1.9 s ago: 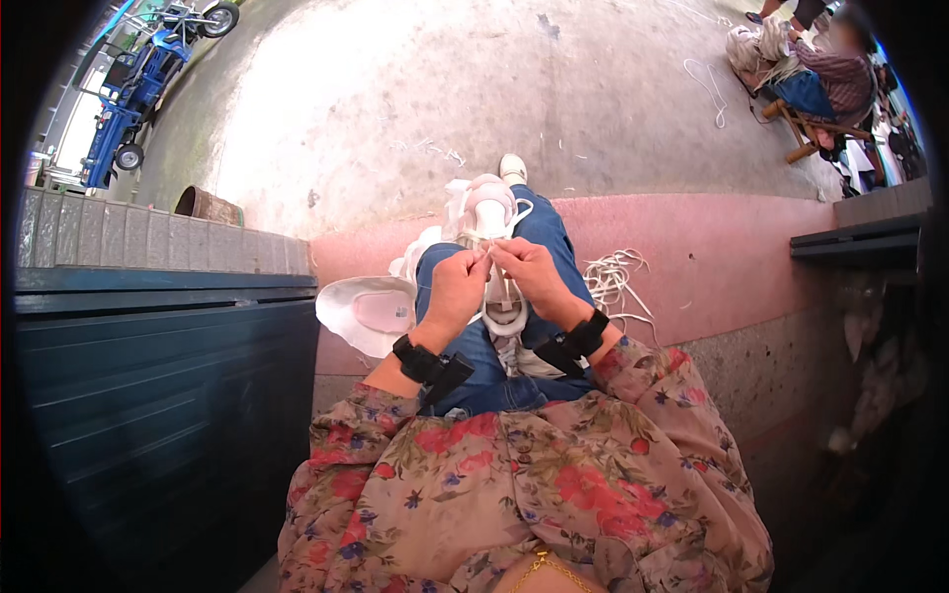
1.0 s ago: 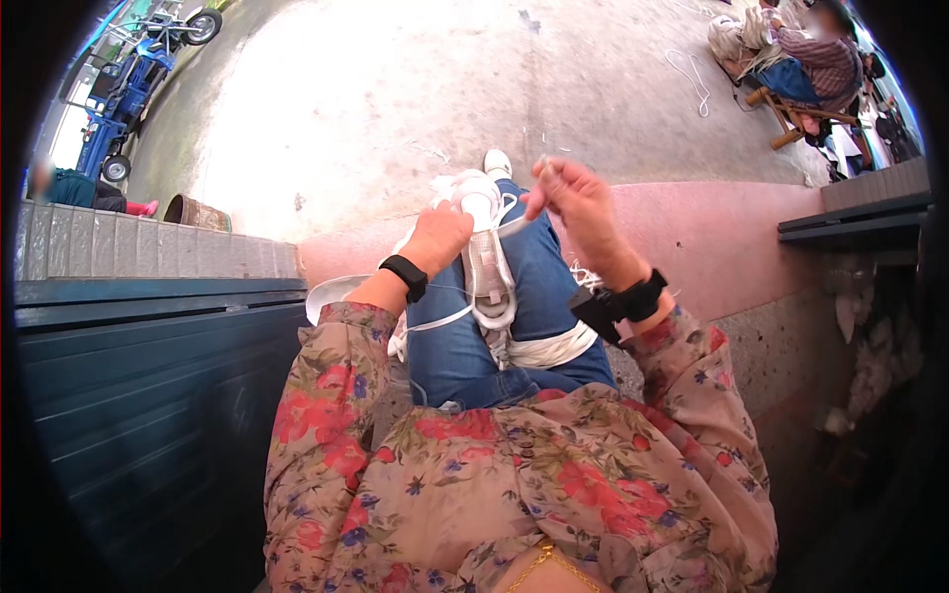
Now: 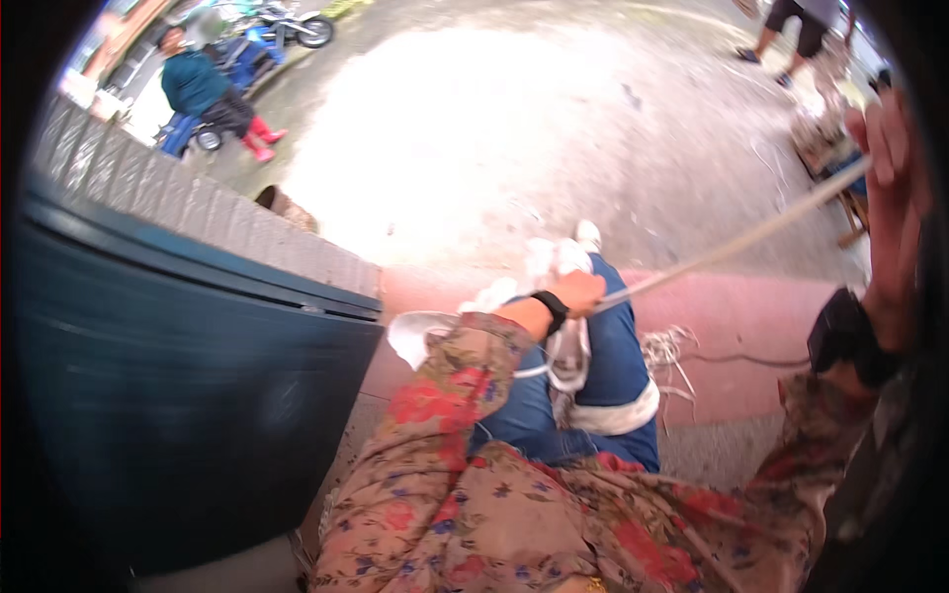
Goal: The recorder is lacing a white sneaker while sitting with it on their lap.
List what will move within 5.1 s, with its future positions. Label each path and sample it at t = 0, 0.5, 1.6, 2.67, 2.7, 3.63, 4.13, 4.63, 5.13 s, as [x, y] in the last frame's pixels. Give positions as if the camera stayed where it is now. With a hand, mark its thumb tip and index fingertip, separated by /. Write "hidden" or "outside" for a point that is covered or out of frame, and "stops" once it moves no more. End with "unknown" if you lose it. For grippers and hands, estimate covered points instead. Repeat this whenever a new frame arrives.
white shoelace: [734, 243] [710, 228] [685, 208] [703, 224] [702, 232] [581, 305] [682, 231] [596, 306] [551, 315]
left hand: [582, 299]/[584, 293] [584, 297]/[585, 292] [573, 297]/[586, 282] [541, 300]/[537, 301] [542, 300]/[537, 301] [546, 298]/[546, 295] [553, 273]/[550, 270] [246, 207]/[241, 228] [520, 306]/[523, 313]

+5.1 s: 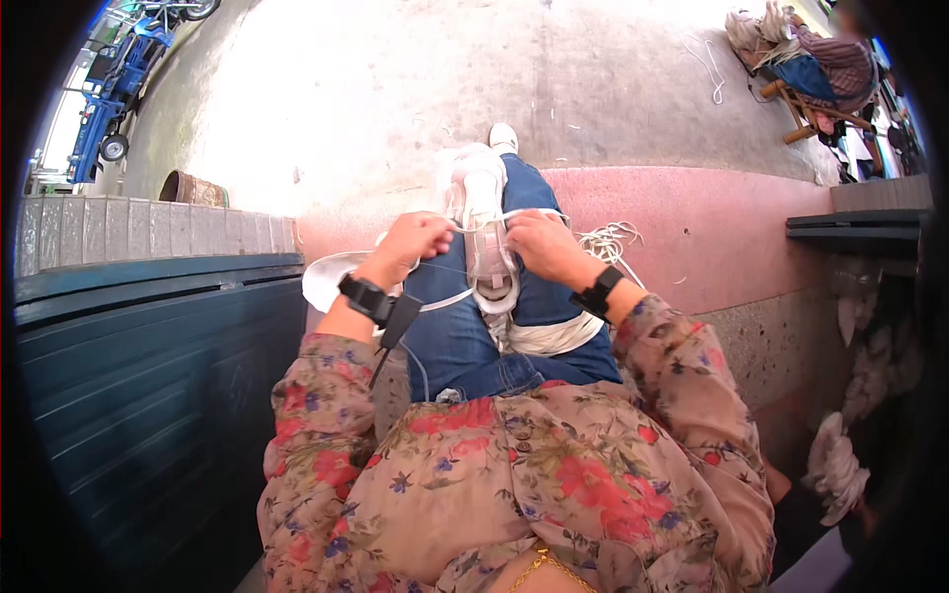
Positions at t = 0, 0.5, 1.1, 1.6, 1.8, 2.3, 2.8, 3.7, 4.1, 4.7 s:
white shoelace: [482, 227] [495, 213] [499, 212] [512, 202] [511, 202] [512, 204] [504, 217] [499, 216] stops
left hand: [445, 222]/[451, 229] [457, 230]/[455, 231] [466, 225]/[466, 227] [486, 222]/[476, 220] [467, 223]/[460, 225] [474, 220]/[467, 224] [459, 221]/[453, 222] [456, 218]/[448, 222] stops
right hand: [514, 247]/[511, 246] [515, 226]/[512, 221] [506, 222]/[514, 225] [507, 223]/[517, 227] [501, 234]/[517, 234] [503, 236]/[516, 231] [469, 262]/[469, 245] [463, 258]/[463, 246] stops

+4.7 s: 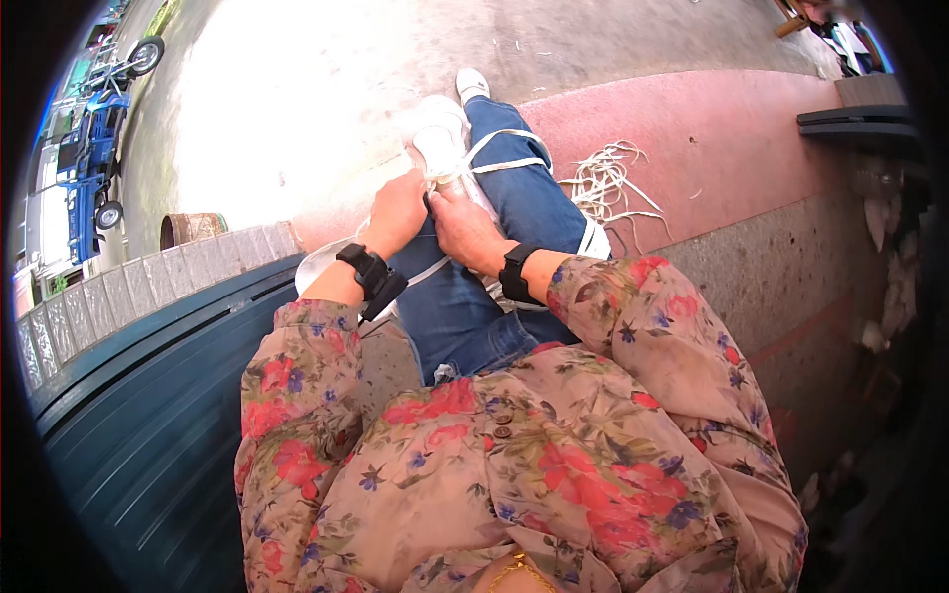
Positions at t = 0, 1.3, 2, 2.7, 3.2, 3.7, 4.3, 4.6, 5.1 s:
white shoelace: [466, 168] [469, 163] [469, 163] [466, 166] [468, 163] [470, 150] [433, 169] [469, 150] [441, 173]
left hand: [419, 187]/[418, 185] [421, 188]/[415, 200] [425, 178]/[417, 186] [432, 196]/[420, 199] [444, 186]/[436, 182] [452, 160]/[446, 148] [453, 153]/[451, 133] [458, 154]/[455, 134] [456, 145]/[454, 129]
right hand: [442, 215]/[437, 208] [440, 215]/[439, 207] [442, 220]/[436, 204] [471, 191]/[477, 184] [483, 184]/[487, 177] [484, 177]/[475, 169] [433, 163]/[433, 158] [472, 186]/[476, 180] [455, 175]/[443, 170]

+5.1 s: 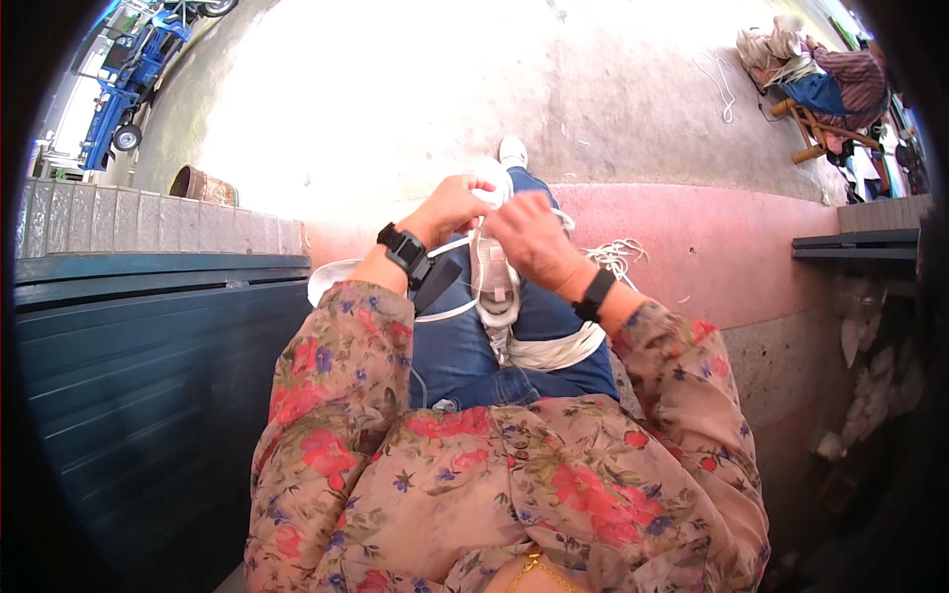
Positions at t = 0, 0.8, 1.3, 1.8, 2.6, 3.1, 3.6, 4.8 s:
white shoelace: [480, 230] [543, 238] [492, 234] [503, 237] [526, 233] [568, 202] [643, 146] [488, 239]
left hand: [496, 209]/[496, 194] [477, 230]/[472, 223] [466, 244]/[456, 246] [468, 249]/[462, 251] [445, 229]/[446, 230] [463, 236]/[465, 233] [485, 201]/[492, 211] [459, 254]/[461, 251]
right hand: [498, 236]/[489, 228] [658, 163]/[653, 166] [489, 249]/[489, 250] [468, 256]/[469, 252] [613, 254]/[603, 268] unknown

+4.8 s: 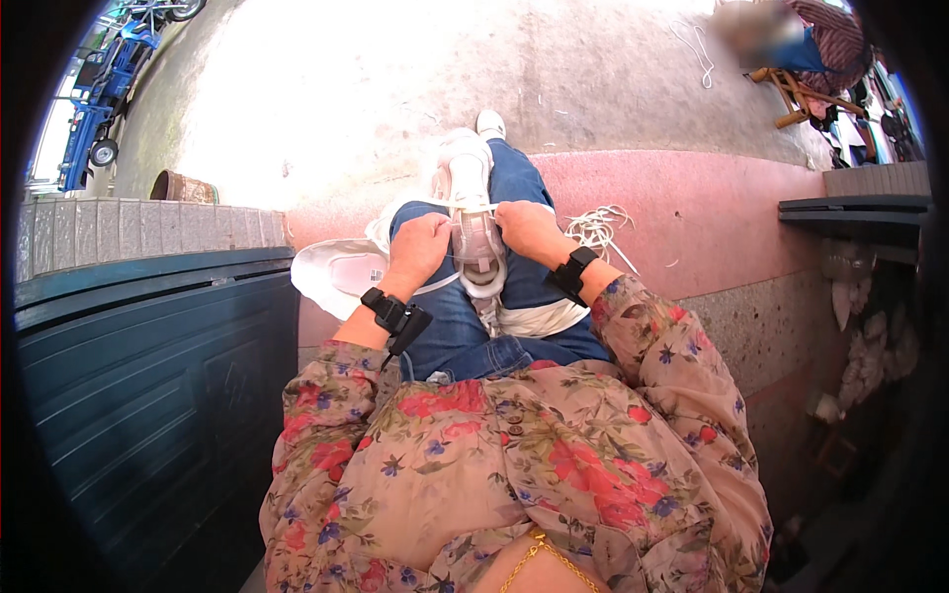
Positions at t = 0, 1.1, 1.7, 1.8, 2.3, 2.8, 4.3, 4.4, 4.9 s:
white shoelace: [474, 209] [479, 205] [498, 204] [515, 203] [498, 176] [654, 142] [487, 209] [489, 207] [616, 208]
left hand: [447, 225]/[448, 223] [460, 226]/[447, 229] [480, 195]/[481, 181] [493, 194]/[500, 174] [480, 169]/[472, 153] [474, 194]/[478, 188] [437, 204]/[437, 199] [437, 201]/[438, 197] [453, 206]/[459, 202]
right hand: [502, 221]/[506, 224] [495, 228]/[504, 227] [499, 226]/[498, 218] [495, 226]/[496, 218] [492, 219]/[488, 214] unknown

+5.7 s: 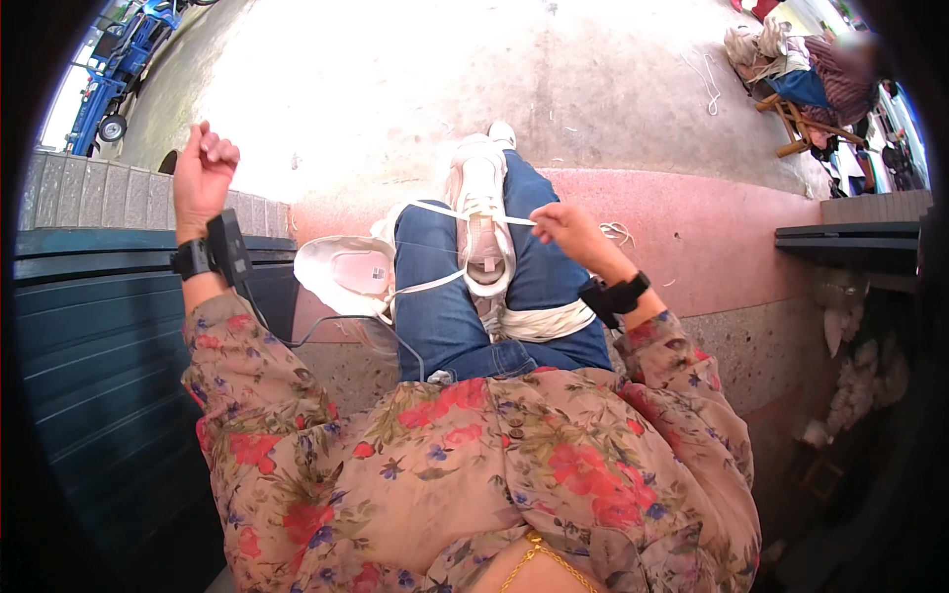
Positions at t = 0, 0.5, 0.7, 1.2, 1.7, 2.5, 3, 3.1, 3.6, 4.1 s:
white shoelace: [488, 215] [480, 226] [484, 225] [479, 225] [473, 218] [483, 219] [471, 225] [466, 233] [486, 215] [498, 216]
left hand: [215, 120]/[217, 131] [486, 259]/[486, 265] [484, 252]/[486, 265] [484, 254]/[484, 267] [465, 229]/[463, 241] [474, 223]/[466, 230] [389, 168]/[395, 177] [326, 142]/[335, 147] [461, 217]/[460, 216] [469, 224]/[462, 228]
right hand: [543, 222]/[536, 218] [508, 229]/[507, 226] [507, 225]/[509, 225] [501, 219]/[510, 224] [490, 222]/[491, 230] [487, 228]/[489, 220] [497, 198]/[486, 202] [510, 196]/[500, 203] [504, 194]/[504, 201] [511, 186]/[511, 197]

